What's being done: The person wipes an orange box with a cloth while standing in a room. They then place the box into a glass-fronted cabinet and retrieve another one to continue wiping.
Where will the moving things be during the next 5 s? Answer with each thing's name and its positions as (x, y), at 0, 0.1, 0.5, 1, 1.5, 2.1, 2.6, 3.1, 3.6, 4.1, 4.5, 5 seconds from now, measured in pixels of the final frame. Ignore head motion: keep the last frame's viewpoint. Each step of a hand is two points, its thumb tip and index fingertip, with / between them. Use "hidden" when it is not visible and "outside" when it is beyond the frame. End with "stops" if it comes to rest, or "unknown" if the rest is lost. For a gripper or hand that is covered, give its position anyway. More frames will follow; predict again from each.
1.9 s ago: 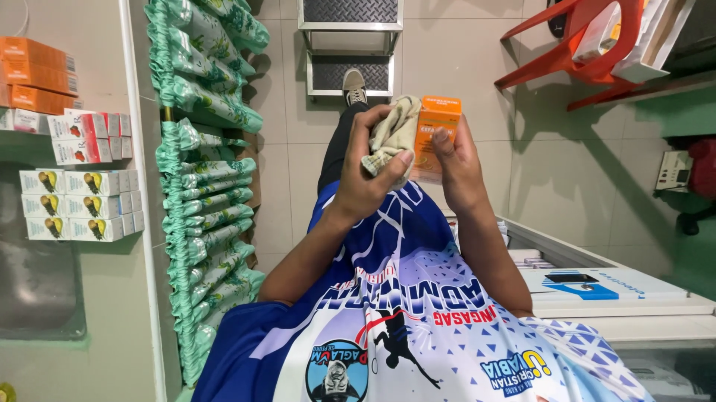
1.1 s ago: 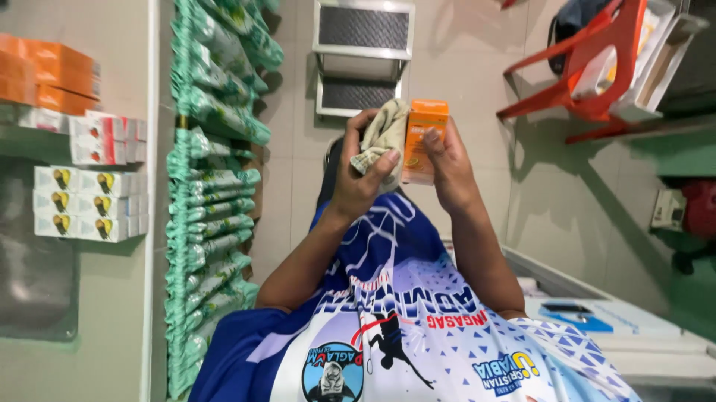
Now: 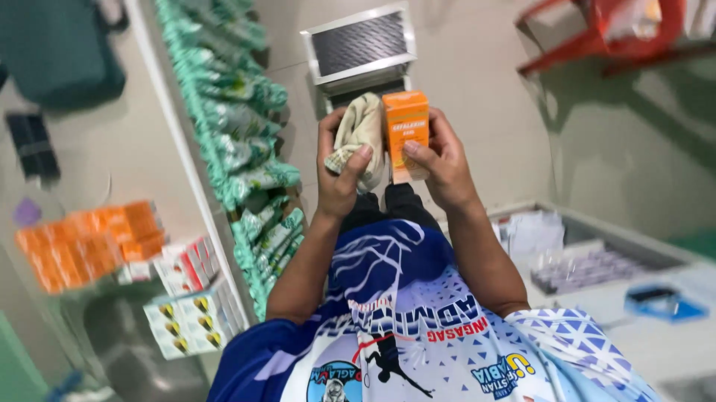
beige cloth: (358, 136) (400, 130) (596, 175) outside (671, 285) (629, 279) (577, 302) (547, 321) (523, 301) (515, 295) (507, 288) (517, 287)
orange medicine box: (407, 132) (449, 134) (630, 196) (704, 328) (691, 377) outside outside outside outside outside outside outside
left hand: (370, 149)/(349, 110) (411, 144)/(395, 101) (605, 195)/(613, 146) (714, 306)/outside (665, 294)/(686, 292) (626, 280)/(649, 290) (576, 305)/(592, 311) (549, 326)/(562, 335) (527, 305)/(539, 312) (517, 296)/(528, 305) (507, 286)/(515, 293) (514, 284)/(524, 295)
right hand: (408, 143)/(409, 111) (448, 149)/(454, 114) (614, 215)/(647, 185) (692, 330)/outside (687, 360)/(697, 384) outside outside outside outside outside outside outside

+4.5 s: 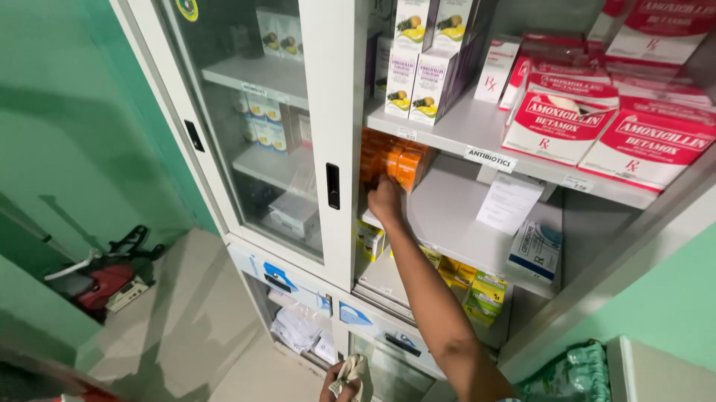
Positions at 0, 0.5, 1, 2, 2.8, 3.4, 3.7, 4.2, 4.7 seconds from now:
beige cloth: (354, 376) (347, 372) (285, 386) outside outside outside outside outside outside
left hand: (353, 381)/(352, 365) (347, 379)/(347, 360) (285, 392)/(283, 364) outside outside outside outside outside outside
right hand: (380, 194)/(378, 180) (382, 194)/(380, 179) (361, 261)/(368, 256) outside outside outside outside outside outside

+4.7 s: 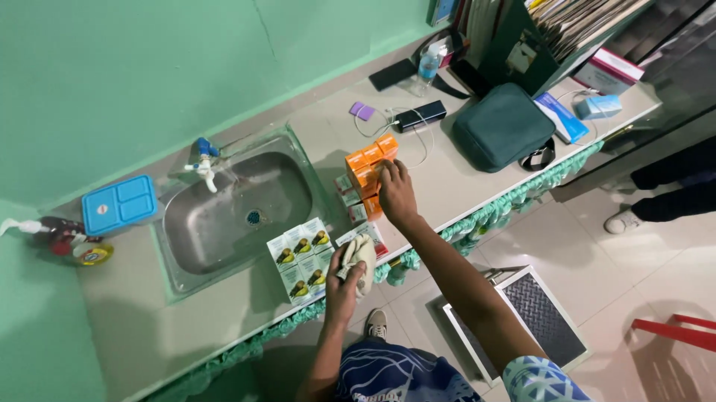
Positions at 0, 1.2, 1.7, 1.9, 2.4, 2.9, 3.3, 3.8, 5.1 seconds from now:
beige cloth: (358, 260) (456, 326) outside outside outside outside outside outside outside
orange medicine box: (373, 176) (521, 338) outside outside outside outside outside outside outside
left hand: (366, 266)/(353, 245) (464, 335)/(449, 304) outside outside outside outside outside outside outside
right hand: (381, 185)/(380, 177) (512, 349)/(544, 325) outside outside outside outside outside outside outside

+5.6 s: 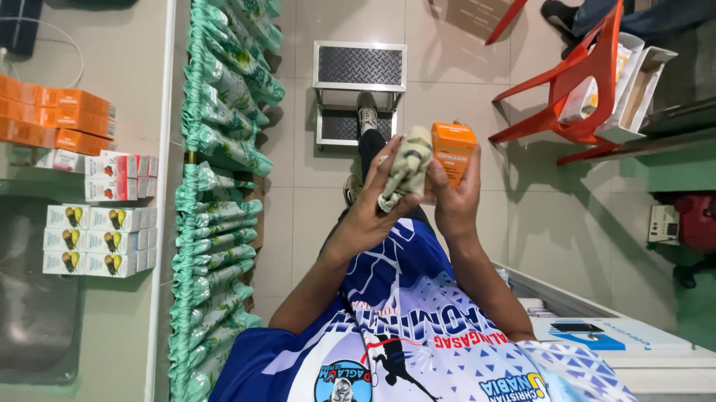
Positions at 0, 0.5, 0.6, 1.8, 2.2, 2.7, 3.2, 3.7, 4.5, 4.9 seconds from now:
beige cloth: (406, 168) (390, 173) (396, 173) (398, 192) (398, 190) (392, 189) (402, 188) (413, 190) (413, 191) (428, 194)
orange medicine box: (451, 156) (434, 169) (443, 165) (437, 183) (435, 184) (426, 188) (435, 190) (445, 194) (441, 197) (452, 201)
left hand: (421, 197)/(406, 140) (415, 184)/(392, 184) (422, 185)/(394, 153) (366, 189)/(392, 171) (380, 175)/(399, 167) (370, 172)/(389, 159) (381, 172)/(399, 161) (395, 173)/(412, 161) (401, 169)/(418, 162) (415, 169)/(432, 162)
right hand: (432, 162)/(457, 128) (416, 179)/(445, 131) (426, 175)/(457, 127) (430, 197)/(458, 143) (427, 195)/(453, 143) (417, 202)/(442, 148) (428, 202)/(450, 151) (437, 207)/(456, 150) (433, 227)/(457, 160) (447, 229)/(475, 161)

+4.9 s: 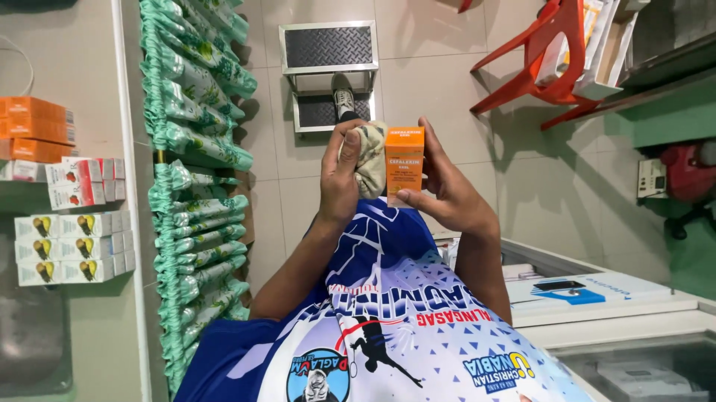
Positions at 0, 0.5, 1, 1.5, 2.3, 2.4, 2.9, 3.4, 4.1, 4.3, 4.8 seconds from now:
left hand: (351, 133)/(372, 125) (347, 132)/(372, 122) (348, 141)/(370, 127) (349, 150)/(372, 135) stops
right hand: (402, 195)/(422, 121) (399, 190)/(426, 113) (407, 192)/(427, 112) (412, 181)/(429, 109) (414, 197)/(415, 131) (410, 188)/(415, 124) (412, 183)/(414, 125) (407, 202)/(407, 136) (407, 195)/(406, 139) (409, 209)/(405, 149) (409, 213)/(406, 157)

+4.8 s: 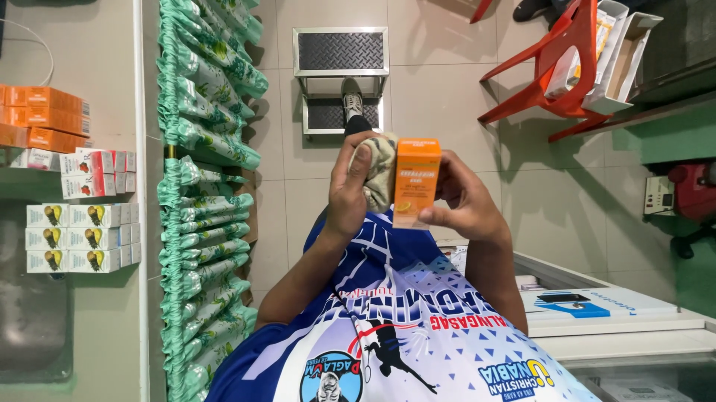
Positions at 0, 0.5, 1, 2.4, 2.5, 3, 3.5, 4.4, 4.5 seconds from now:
orange medicine box: (416, 181) (408, 181) (420, 166) (414, 169) (404, 182) (423, 159) (419, 173) (428, 162) (414, 177)
left hand: (363, 150)/(385, 139) (346, 147)/(370, 133) (359, 156)/(381, 142) (353, 159)/(376, 144) (340, 153)/(364, 136) (364, 160)/(386, 149) (366, 157)/(384, 143) (366, 165)/(390, 153) (353, 165)/(376, 146)
right hand: (417, 216)/(417, 162) (409, 214)/(409, 163) (418, 198)/(423, 150) (411, 201)/(413, 152) (406, 214)/(404, 164) (417, 191)/(424, 147) (416, 209)/(419, 161) (424, 197)/(429, 151) (412, 211)/(413, 162)

